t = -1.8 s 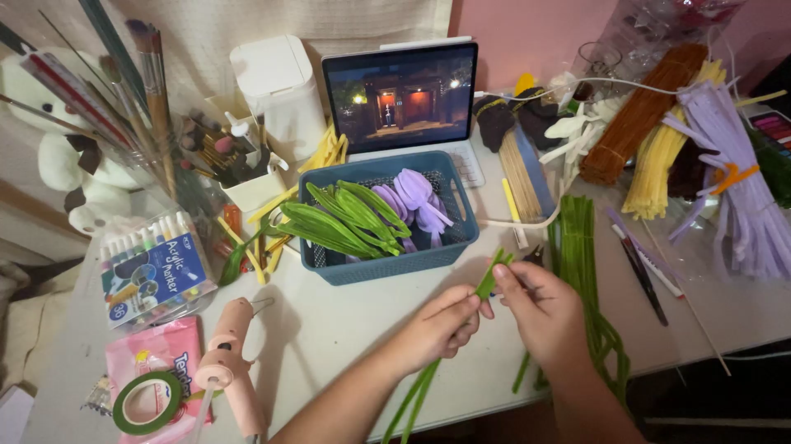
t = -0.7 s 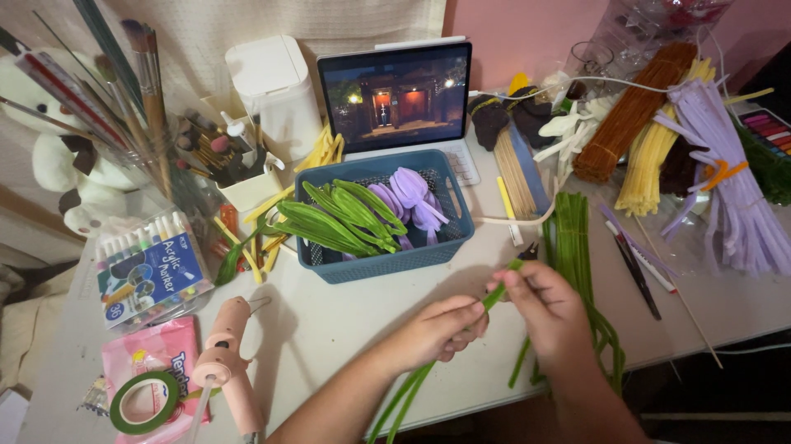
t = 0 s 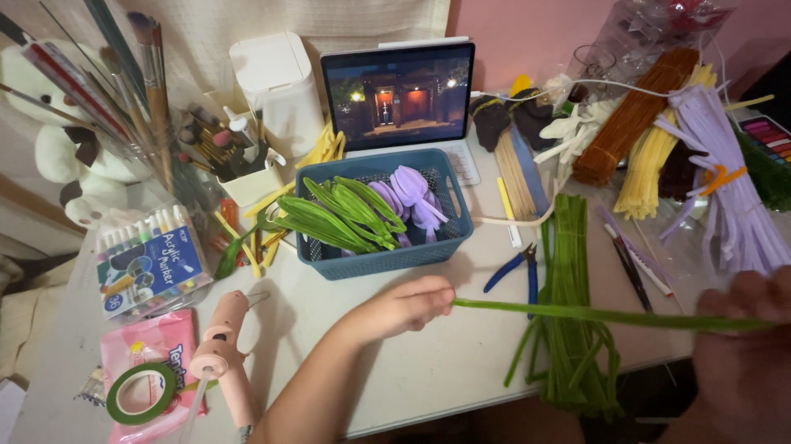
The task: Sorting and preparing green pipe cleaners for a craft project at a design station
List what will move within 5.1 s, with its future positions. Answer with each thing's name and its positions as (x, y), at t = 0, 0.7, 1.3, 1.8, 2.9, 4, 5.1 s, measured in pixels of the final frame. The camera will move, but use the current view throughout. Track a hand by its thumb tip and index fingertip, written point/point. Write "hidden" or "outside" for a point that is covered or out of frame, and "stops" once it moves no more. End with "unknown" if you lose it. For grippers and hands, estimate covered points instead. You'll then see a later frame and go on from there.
small bunch of green pipe cleaners: (612, 317) (475, 356) (476, 349) (472, 347) (470, 344) (479, 333) (469, 337)
left hand: (451, 293)/(444, 312) (464, 306)/(454, 309) (461, 302)/(459, 294) (456, 295)/(457, 287) (462, 295)/(458, 286) (457, 288)/(453, 278) (465, 299)/(466, 285)
right hand: outside (461, 330)/(451, 338) (467, 323)/(454, 331) (465, 323)/(450, 327) (467, 318)/(451, 321) (483, 306)/(475, 308) (469, 310)/(470, 321)

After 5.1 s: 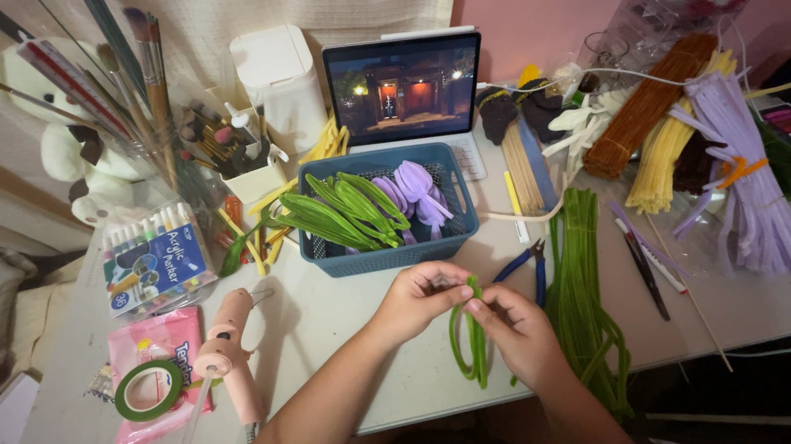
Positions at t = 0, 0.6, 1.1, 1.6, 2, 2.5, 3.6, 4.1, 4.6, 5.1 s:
small bunch of green pipe cleaners: (472, 333) (473, 325) (468, 325) (472, 331) (473, 329) (468, 364) (451, 329) (451, 336) (456, 330) (453, 337)
left hand: (468, 295)/(469, 280) (467, 290)/(469, 275) (464, 285)/(465, 273) (469, 293)/(469, 280) (470, 296)/(465, 288) (471, 321)/(463, 306) (473, 291)/(469, 314) (476, 296)/(473, 324) (479, 304)/(492, 320) (476, 299)/(468, 324)
right hand: (472, 306)/(473, 317) (474, 304)/(474, 307) (473, 309)/(477, 309) (477, 303)/(485, 299) (476, 305)/(485, 305) (474, 328)/(481, 306) (490, 300)/(491, 282) (486, 301)/(485, 289) (495, 297)/(494, 288) (487, 302)/(486, 286)

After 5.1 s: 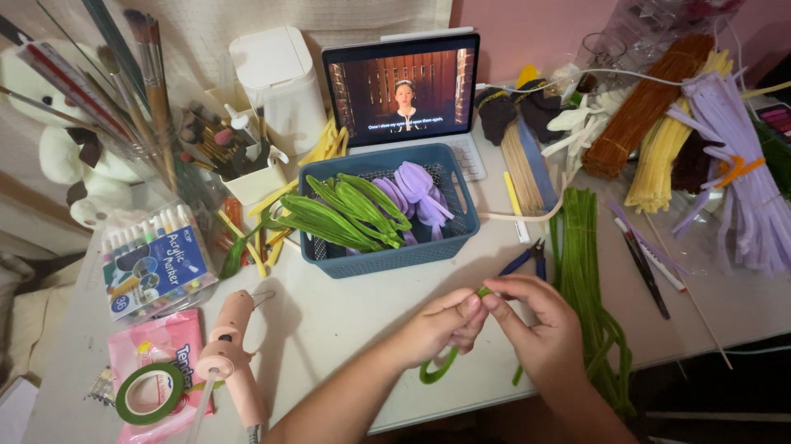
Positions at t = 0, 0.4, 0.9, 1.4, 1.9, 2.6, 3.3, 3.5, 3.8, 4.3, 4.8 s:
small bunch of green pipe cleaners: (455, 337) (454, 338) (455, 342) (456, 341) (452, 350) (530, 334) (543, 349) (548, 342) (536, 312) (418, 288) (451, 323)
left hand: (478, 298)/(469, 323) (474, 302)/(473, 326) (473, 315)/(478, 334) (474, 320)/(476, 345) (477, 329)/(489, 340) (488, 338)/(475, 361) (490, 361)/(494, 382) (490, 347)/(494, 375) (462, 329)/(462, 323) (415, 245)/(417, 256) (472, 297)/(477, 285)
right hand: (488, 301)/(487, 286) (487, 310)/(486, 286) (486, 320)/(493, 308) (487, 324)/(493, 309) (483, 331)/(472, 308) (601, 323)/(594, 313) (635, 344)/(623, 336) (650, 341)/(635, 332) (616, 333)/(615, 319) (479, 360)/(463, 330) (487, 297)/(487, 290)

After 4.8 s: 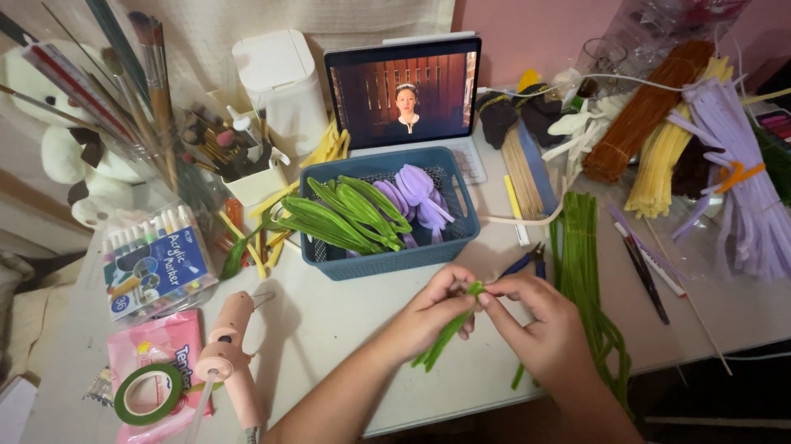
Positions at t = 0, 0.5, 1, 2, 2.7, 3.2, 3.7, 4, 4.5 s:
small bunch of green pipe cleaners: (450, 327) (454, 339) (453, 351) (482, 319) (485, 288) (486, 299) (481, 287) (525, 307) (508, 296)
left hand: (472, 301)/(476, 289) (481, 310)/(475, 324) (482, 322)/(475, 340) (477, 320)/(461, 328) (462, 284)/(460, 299) (469, 297)/(464, 298) (479, 308)/(480, 300) (488, 322)/(502, 312) (482, 309)/(491, 300)
right hand: (486, 301)/(486, 294) (506, 299)/(506, 297) (504, 319)/(499, 314) (495, 330)/(484, 314) (501, 308)/(502, 300) (483, 311)/(487, 298) (488, 295)/(486, 296) (644, 255)/(632, 255) (508, 301)/(503, 286)

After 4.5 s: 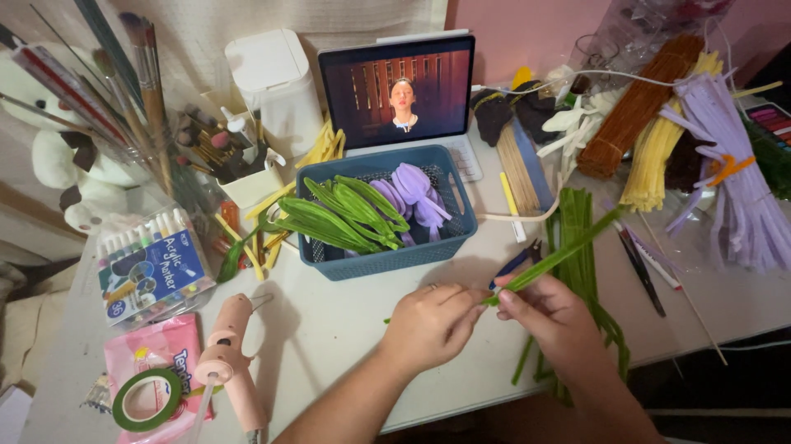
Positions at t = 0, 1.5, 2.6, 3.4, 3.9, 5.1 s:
small bunch of green pipe cleaners: (504, 294) (503, 322) (501, 380) (505, 319) (503, 325) (490, 304)
left hand: (479, 307)/(487, 297) (490, 339)/(490, 341) (479, 384)/(488, 392) (492, 333)/(490, 330) (492, 328)/(508, 338) (489, 318)/(482, 313)
right hand: (505, 298)/(499, 283) (511, 314)/(504, 313) (532, 377)/(494, 386) (500, 324)/(504, 322) (507, 323)/(520, 329) (501, 304)/(497, 298)

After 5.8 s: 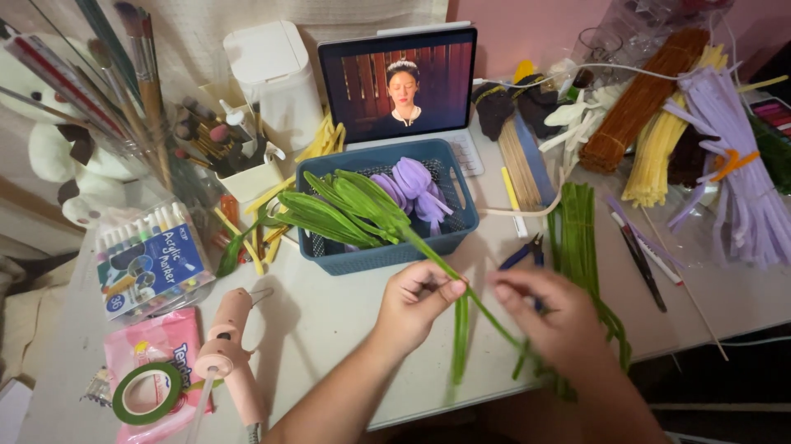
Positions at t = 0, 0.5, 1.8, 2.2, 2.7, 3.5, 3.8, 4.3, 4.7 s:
small bunch of green pipe cleaners: (462, 289) (460, 289) (393, 256) (403, 253) (408, 252) (415, 257) (426, 266) (452, 325) (452, 334)
left hand: (463, 289)/(454, 289) (460, 282)/(452, 285) (396, 246)/(395, 268) (403, 256)/(426, 247) (413, 263)/(433, 255) (413, 264)/(424, 250) (423, 261)/(419, 263) (459, 288)/(454, 293) (457, 283)/(453, 288)
right hand: (501, 296)/(490, 279) (466, 314)/(454, 324) (451, 326)/(433, 347) (464, 325)/(457, 354) (462, 323)/(457, 352) (469, 319)/(490, 349) (461, 316)/(451, 297) (467, 295)/(472, 287) (459, 305)/(462, 308)

